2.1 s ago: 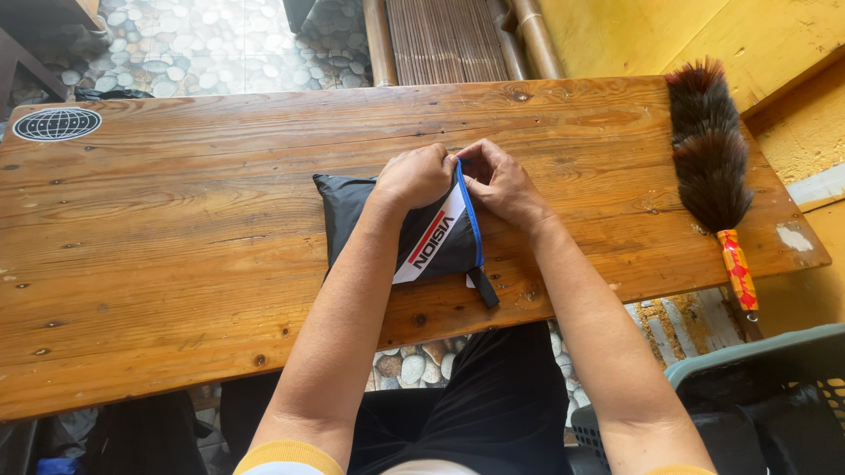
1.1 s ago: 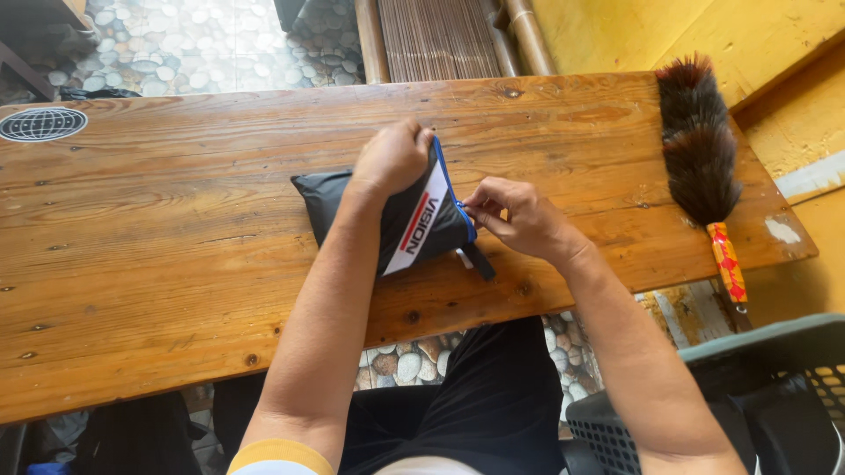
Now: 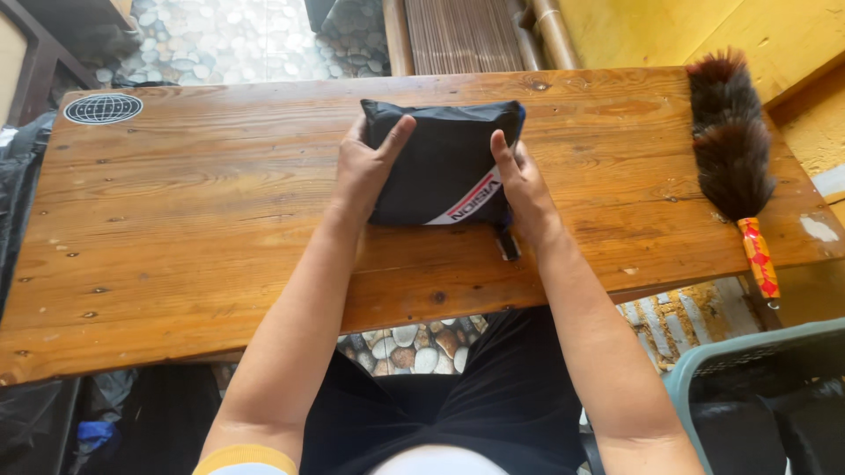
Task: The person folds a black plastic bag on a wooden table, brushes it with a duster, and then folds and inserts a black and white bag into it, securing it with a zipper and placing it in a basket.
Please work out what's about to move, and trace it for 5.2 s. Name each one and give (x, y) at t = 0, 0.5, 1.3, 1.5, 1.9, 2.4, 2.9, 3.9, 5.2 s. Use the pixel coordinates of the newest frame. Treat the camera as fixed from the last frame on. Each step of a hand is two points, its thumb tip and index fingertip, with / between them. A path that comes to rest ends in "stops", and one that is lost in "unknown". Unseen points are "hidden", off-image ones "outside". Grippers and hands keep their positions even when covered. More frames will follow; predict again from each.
black VISION zipper pouch: (440, 164) (446, 166) (456, 155) (441, 146) (437, 150) (453, 150) (479, 149) (506, 180) (463, 162)
feather duster with orange handle: (734, 169) (734, 169) (734, 169) (734, 170) (563, 153) (471, 226) (637, 185) (660, 175) (699, 159)
left hand: (413, 122)/(399, 135) (398, 119)/(401, 148) (418, 135)/(414, 144) (411, 132)/(407, 139) (400, 126)/(398, 136) (399, 128)/(403, 144) (449, 184)/(443, 137) (452, 214)/(483, 180) (422, 138)/(427, 141)
right hand: (499, 147)/(490, 158) (488, 136)/(496, 156) (688, 166)/(739, 157) (734, 221)/(764, 231) (587, 250)/(586, 208) (539, 293)/(523, 247) (654, 243)/(656, 223) (669, 249)/(673, 216) (661, 174)/(692, 146)

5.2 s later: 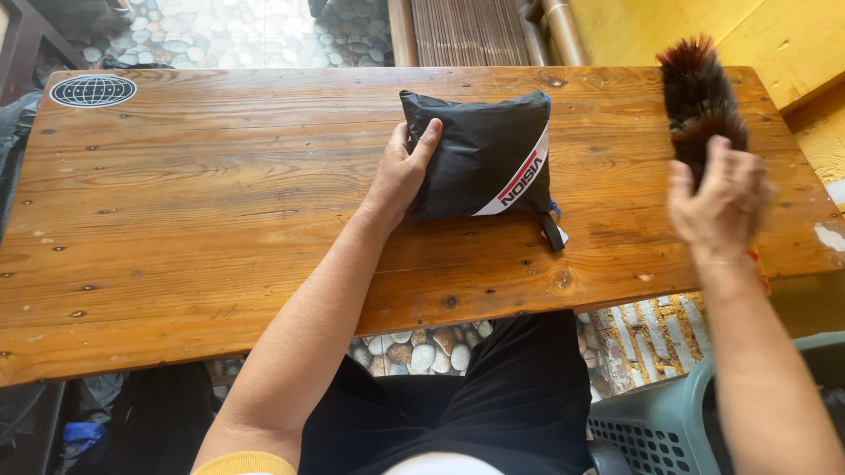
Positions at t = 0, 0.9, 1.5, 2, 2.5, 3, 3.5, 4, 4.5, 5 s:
black VISION zipper pouch: (478, 156) (464, 159) (466, 158) (470, 161) (555, 206) (843, 415) outside outside hidden hidden
left hand: (437, 128)/(440, 132) (430, 110)/(426, 130) (428, 117)/(416, 131) (447, 127)/(417, 134) (498, 170)/(496, 185) (788, 380)/(749, 356) outside/(802, 411) outside/(836, 422) (542, 255)/(523, 242) (245, 263)/(232, 250)
right hand: (679, 174)/(713, 146) (509, 122)/(510, 140) (514, 124)/(513, 142) (544, 121)/(518, 142) (643, 182)/(605, 189) outside outside outside (628, 265)/(637, 228) (319, 270)/(306, 237)

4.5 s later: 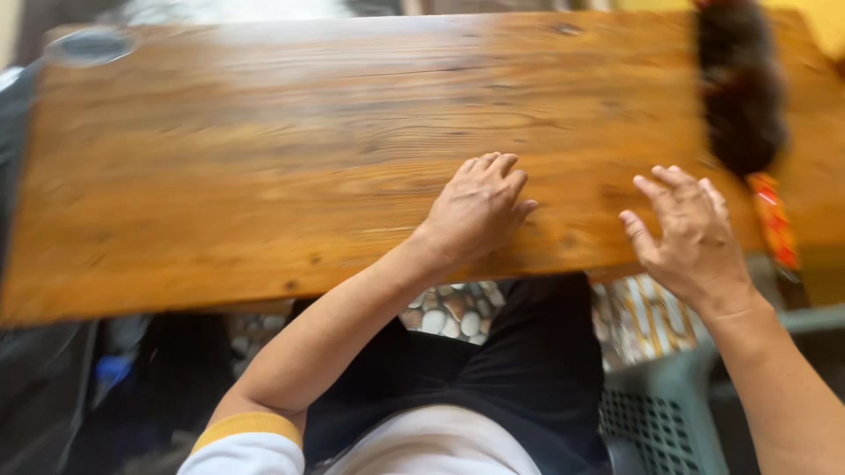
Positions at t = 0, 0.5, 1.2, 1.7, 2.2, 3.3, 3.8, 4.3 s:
black plastic rain garment: (13, 132) (13, 132) (13, 132) outside outside outside outside outside
left hand: (537, 213)/(519, 200) (237, 212)/(225, 200) (123, 331)/(76, 326) (29, 336)/(43, 331) (1, 339)/(6, 340) outside outside outside
right hand: (630, 227)/(644, 187) (310, 223)/(297, 189) (49, 266)/(27, 242) outside (1, 238)/outside (37, 306)/(26, 289) (26, 309)/(18, 286) outside

